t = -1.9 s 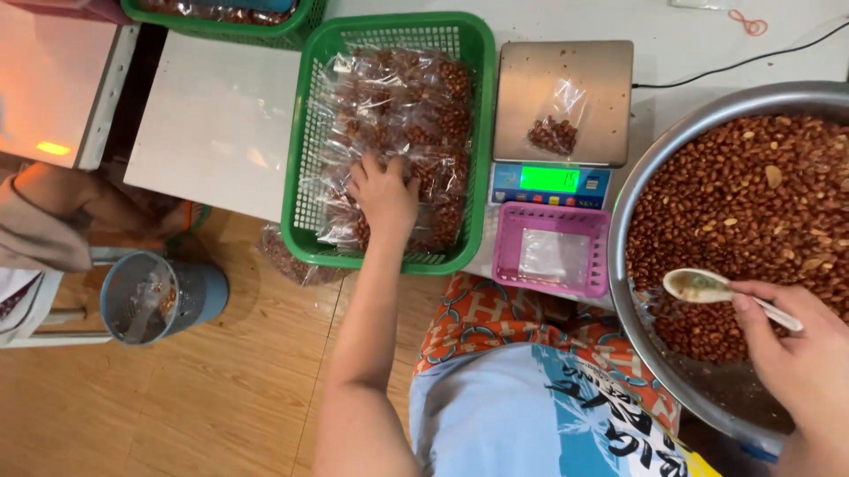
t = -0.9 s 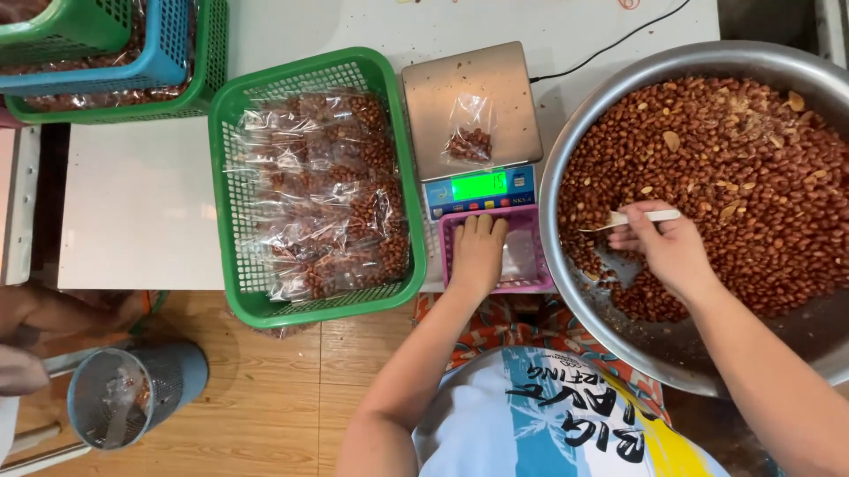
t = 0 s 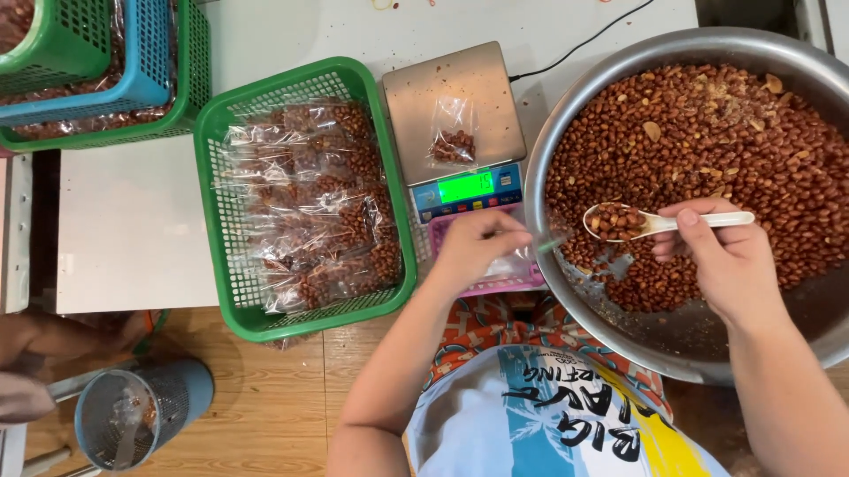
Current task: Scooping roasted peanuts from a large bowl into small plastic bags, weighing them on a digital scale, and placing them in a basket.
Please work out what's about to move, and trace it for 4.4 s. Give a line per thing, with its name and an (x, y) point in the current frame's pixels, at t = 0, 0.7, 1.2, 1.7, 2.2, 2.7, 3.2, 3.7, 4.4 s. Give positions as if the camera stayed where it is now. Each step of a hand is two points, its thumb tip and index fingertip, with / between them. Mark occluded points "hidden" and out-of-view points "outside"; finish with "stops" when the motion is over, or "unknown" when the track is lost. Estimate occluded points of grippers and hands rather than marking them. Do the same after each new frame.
white plastic spoon: (655, 223) (650, 243) (706, 208) (600, 237) (630, 229) (690, 222) (685, 216) (599, 246) (641, 228)
small clear bag of peanuts: (452, 138) (452, 138) (452, 138) (462, 78) (557, 178) (617, 237) (460, 144) (454, 147) (454, 147)
small clear bag of peanuts: (547, 242) (611, 249) (453, 140) (459, 146) (459, 146) (459, 146) (446, 108) (434, 73) (537, 183)
left hand: (528, 238)/(526, 237) (607, 262)/(610, 232) (475, 115)/(426, 96) (447, 73)/(425, 52) (566, 205)/(542, 141) (597, 269)/(611, 195) (459, 119)/(464, 132) (417, 80)/(418, 53) (546, 208)/(546, 164)
right hand: (684, 214)/(664, 216) (657, 244)/(643, 237) (728, 218)/(720, 212) (608, 232)/(601, 233) (653, 225)/(636, 222) (701, 246)/(692, 234) (700, 235)/(696, 223) (605, 247)/(598, 237) (668, 223)/(648, 221)

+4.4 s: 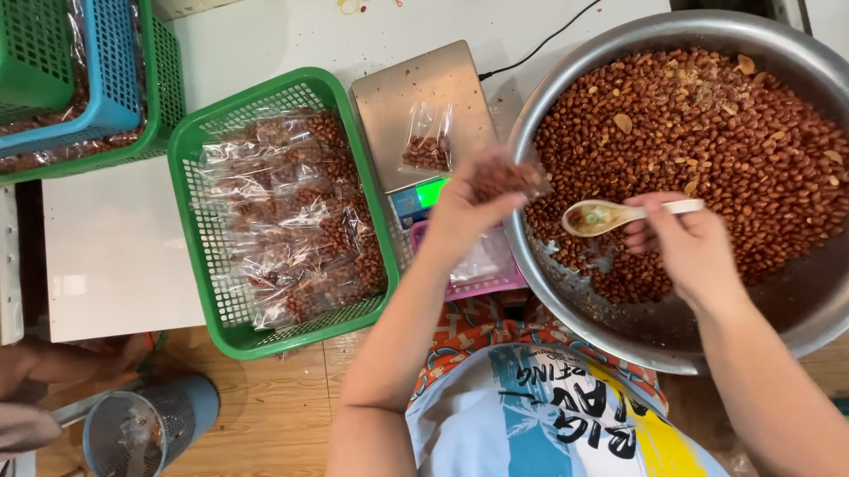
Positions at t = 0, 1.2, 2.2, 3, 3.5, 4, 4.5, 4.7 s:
white plastic spoon: (624, 215) (582, 232) (679, 194) (610, 215) (575, 231) (586, 223) stops
small clear bag of peanuts: (426, 146) (390, 85) (562, 227) (433, 135) (422, 138) stops
small clear bag of peanuts: (508, 178) (425, 146) (425, 146) (412, 107) (403, 78) (443, 167) (404, 210) (380, 222)
left hand: (522, 201)/(519, 156) (376, 84)/(382, 70) (551, 260)/(565, 205) (430, 111)/(427, 138) (390, 96)/(388, 90) (437, 173)/(432, 146) (423, 219)/(399, 180) (392, 222)/(378, 199)
right hand: (650, 208)/(630, 207) (591, 233)/(584, 226) (706, 199)/(693, 186) (619, 229)/(610, 218) (587, 224)/(579, 225) (607, 212)/(588, 216) (602, 214)/(586, 218) (598, 213)/(583, 218)

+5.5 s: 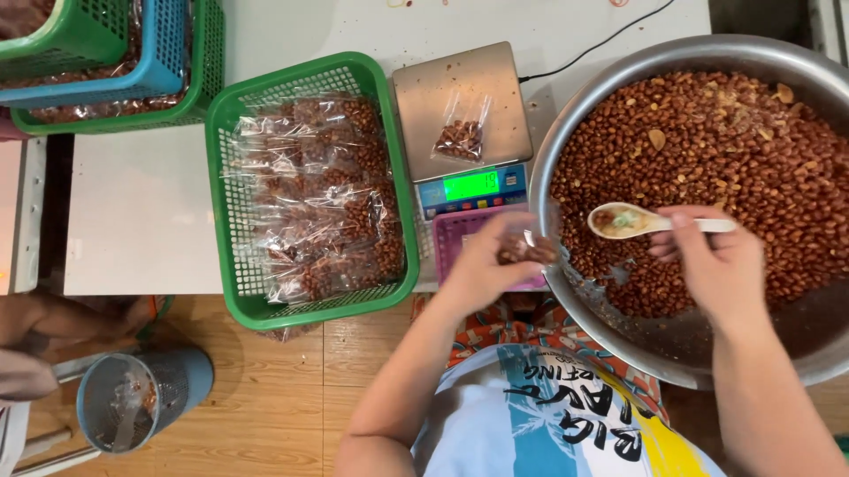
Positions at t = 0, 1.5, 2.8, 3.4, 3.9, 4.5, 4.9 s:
white plastic spoon: (654, 223) (670, 227) (651, 219) (641, 245) (612, 219) (627, 215) (655, 235)
small clear bag of peanuts: (460, 134) (460, 134) (317, 227) hidden hidden hidden hidden
small clear bag of peanuts: (527, 246) (462, 118) (468, 140) stops
small clear bag of peanuts: hidden hidden hidden hidden hidden (478, 218) (491, 235)
left hand: (539, 269)/(539, 225) (469, 95)/(474, 104) (365, 234)/(353, 219) (485, 252)/(491, 246) (482, 250)/(485, 229) (445, 235)/(462, 222) (475, 216)/(478, 228)
right hand: (677, 219)/(661, 217) (687, 226)/(680, 218) (670, 203)/(662, 201) (637, 232)/(656, 249) (616, 199)/(615, 221) (648, 206)/(630, 210) (682, 230)/(661, 229)

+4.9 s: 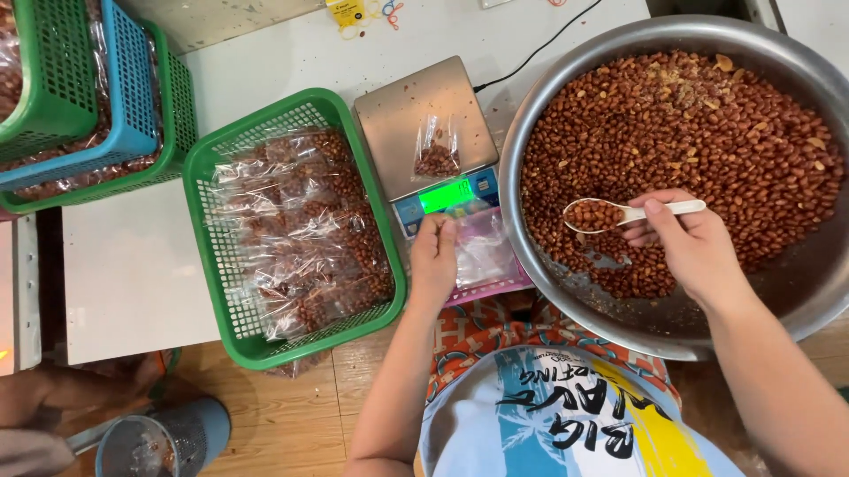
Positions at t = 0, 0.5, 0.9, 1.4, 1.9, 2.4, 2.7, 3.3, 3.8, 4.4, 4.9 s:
white plastic spoon: (627, 213) (639, 206) (624, 218) (674, 191) (581, 236) (615, 225) (691, 191) (619, 211) (586, 227) (611, 219) (580, 232)
small clear bag of peanuts: (435, 152) (435, 152) (435, 152) (422, 128) (402, 91) (494, 184) (580, 234) (426, 153) stops
small clear bag of peanuts: (471, 238) (529, 236) (582, 244) (438, 136) (426, 155) (426, 155) (426, 155) (413, 123) (402, 95) (512, 183) (505, 194)
left hand: (450, 222)/(456, 234) (503, 238)/(499, 240) (581, 246)/(584, 216) (439, 119)/(451, 130) (390, 95)/(371, 68) (507, 207)/(486, 161) (570, 269)/(580, 209) (421, 132)/(432, 146) (384, 103)/(350, 71) (520, 214)/(499, 161) (510, 216)/(489, 168)
right hand: (652, 204)/(633, 206) (667, 198)/(648, 198) (637, 228)/(618, 221) (695, 198)/(688, 196) (588, 233)/(584, 231) (629, 217)/(620, 217) (713, 192)/(707, 184) (629, 220)/(624, 208) (595, 224)/(591, 220) (625, 212)/(618, 212) (594, 226)/(586, 227)

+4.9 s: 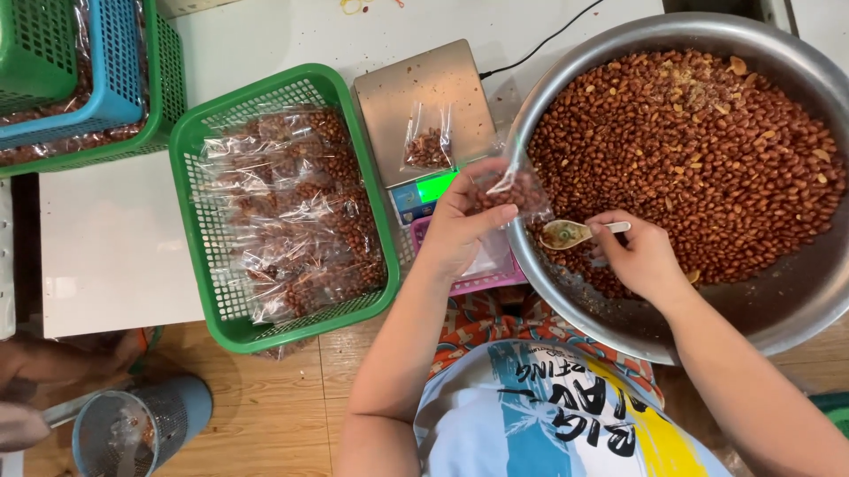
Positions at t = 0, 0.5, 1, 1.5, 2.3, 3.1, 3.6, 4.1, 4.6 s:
white plastic spoon: (584, 232) (628, 213) (685, 191) (629, 233) (608, 219) (580, 212) (594, 207) (628, 211) (633, 217)
small clear bag of peanuts: (427, 144) (427, 144) (427, 144) (427, 144) (249, 292) (266, 295) stops
small clear bag of peanuts: (512, 189) (515, 203) (586, 230) (409, 108) (418, 138) stops
small clear bag of peanuts: hidden hidden hidden hidden hidden hidden (471, 246) (526, 235) (562, 241)
left hand: (516, 213)/(497, 162) (525, 230)/(520, 174) (598, 257)/(594, 212) (421, 103)/(400, 89) (268, 297)/(235, 300) (474, 254)/(465, 225) (439, 253)/(453, 246) (508, 237)/(502, 234) (556, 224)/(559, 226)
right hand: (598, 227)/(589, 228) (648, 212)/(637, 206) (697, 213)/(690, 207) (646, 243)/(637, 232) (615, 211)/(622, 207) (584, 197)/(578, 205) (614, 196)/(599, 199) (656, 200)/(640, 204) (651, 220)/(641, 214)

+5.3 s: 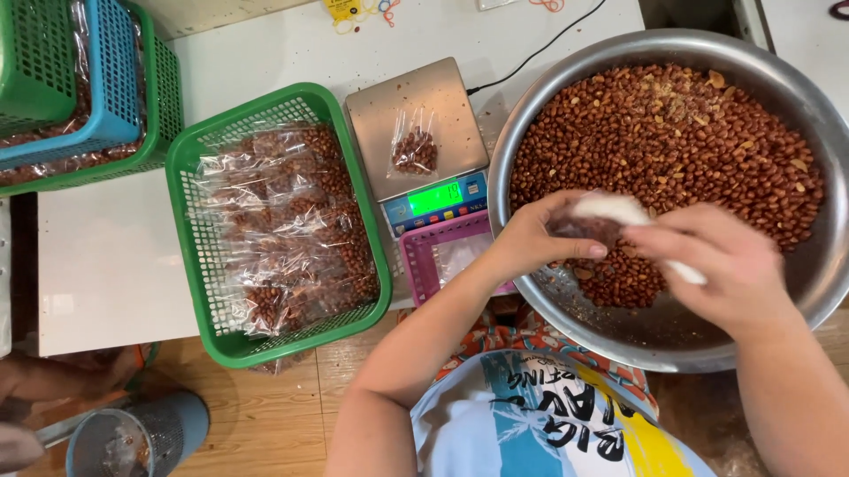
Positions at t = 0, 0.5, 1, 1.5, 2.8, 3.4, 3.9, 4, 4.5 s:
white plastic spoon: (639, 225) (647, 217) (608, 234) (588, 211) (573, 203) (593, 209) (620, 212) (630, 211) (582, 231)
small clear bag of peanuts: (415, 147) (342, 166) (243, 191) (238, 304) (261, 303) stops
small clear bag of peanuts: (584, 232) (428, 136) (416, 145) stops
small clear plastic bag: hidden hidden hidden hidden hidden (427, 238) (526, 241) (530, 244) (561, 243)
left hand: (600, 253)/(600, 203) (423, 114)/(421, 112) (264, 195)/(269, 177) (267, 294)/(234, 302) (462, 255)/(465, 244) (400, 220)/(410, 238) (503, 234)/(495, 237) (512, 236)/(501, 238) (553, 248)/(558, 224)
right hand: (656, 250)/(633, 243) (672, 226)/(654, 226) (622, 230)/(620, 224) (597, 198)/(603, 197) (591, 189)/(583, 195) (620, 195)/(609, 199) (654, 199)/(642, 205) (663, 200)/(649, 205) (600, 250)/(584, 242)

